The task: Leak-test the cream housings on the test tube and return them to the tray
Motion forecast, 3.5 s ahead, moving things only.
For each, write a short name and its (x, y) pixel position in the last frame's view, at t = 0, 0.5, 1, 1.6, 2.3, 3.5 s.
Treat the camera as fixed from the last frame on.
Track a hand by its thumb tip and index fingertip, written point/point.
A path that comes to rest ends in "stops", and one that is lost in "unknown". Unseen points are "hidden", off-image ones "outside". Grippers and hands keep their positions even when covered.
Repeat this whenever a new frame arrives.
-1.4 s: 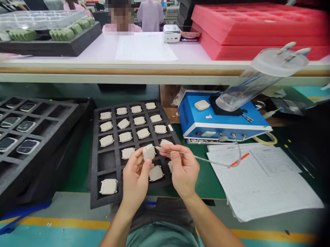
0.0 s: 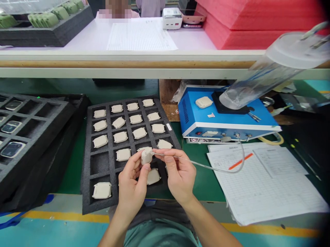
clear flexible test tube: (220, 170) (226, 169) (232, 167) (233, 168) (231, 169) (234, 170)

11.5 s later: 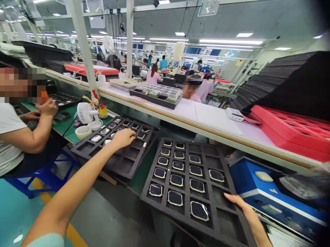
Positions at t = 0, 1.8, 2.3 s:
left hand: (136, 137)/(135, 134) (198, 161)/(197, 158) (130, 140)/(126, 136)

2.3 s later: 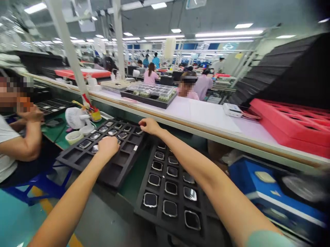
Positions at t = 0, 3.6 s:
left hand: (120, 145)/(117, 140) (165, 174)/(166, 164)
right hand: (138, 129)/(139, 125) (214, 196)/(207, 192)

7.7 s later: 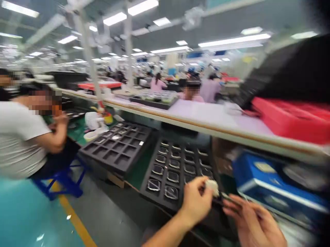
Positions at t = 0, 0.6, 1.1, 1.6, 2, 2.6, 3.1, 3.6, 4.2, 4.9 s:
clear flexible test tube: hidden (312, 239) (309, 238) (308, 236) (307, 235) (303, 232) (308, 242) (311, 236) (308, 236) (314, 238)
cream watch housing: (211, 187) (218, 182) (222, 187) stops
left hand: (210, 187)/(213, 181) (222, 189)/(216, 181) (221, 193)/(221, 184) (221, 193)/(221, 184) (221, 194)/(222, 184) (220, 194)/(223, 185) (218, 195)/(224, 187) (221, 191)/(219, 182) (221, 193)/(222, 185) (223, 194)/(222, 184)

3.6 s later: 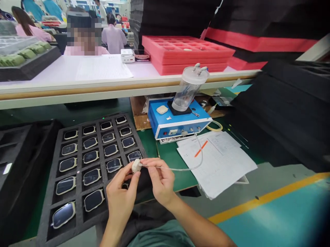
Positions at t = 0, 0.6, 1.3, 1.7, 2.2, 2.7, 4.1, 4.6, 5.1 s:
clear flexible test tube: (188, 169) (187, 171) (189, 169) (189, 169) (196, 173) (201, 167) (190, 170) stops
cream watch housing: (137, 165) (137, 167) (138, 166) (138, 165) (139, 168) (144, 181) stops
left hand: (138, 171)/(135, 162) (139, 173)/(138, 164) (141, 172)/(138, 161) (140, 171)/(137, 161) (137, 173)/(140, 161) (136, 162)/(142, 158) (135, 169)/(127, 168) stops
right hand: (151, 167)/(146, 167) (151, 169)/(147, 169) (153, 167)/(148, 167) (152, 167)/(148, 167) (160, 165)/(156, 165) (163, 159)/(158, 158) (151, 167)/(146, 165) stops

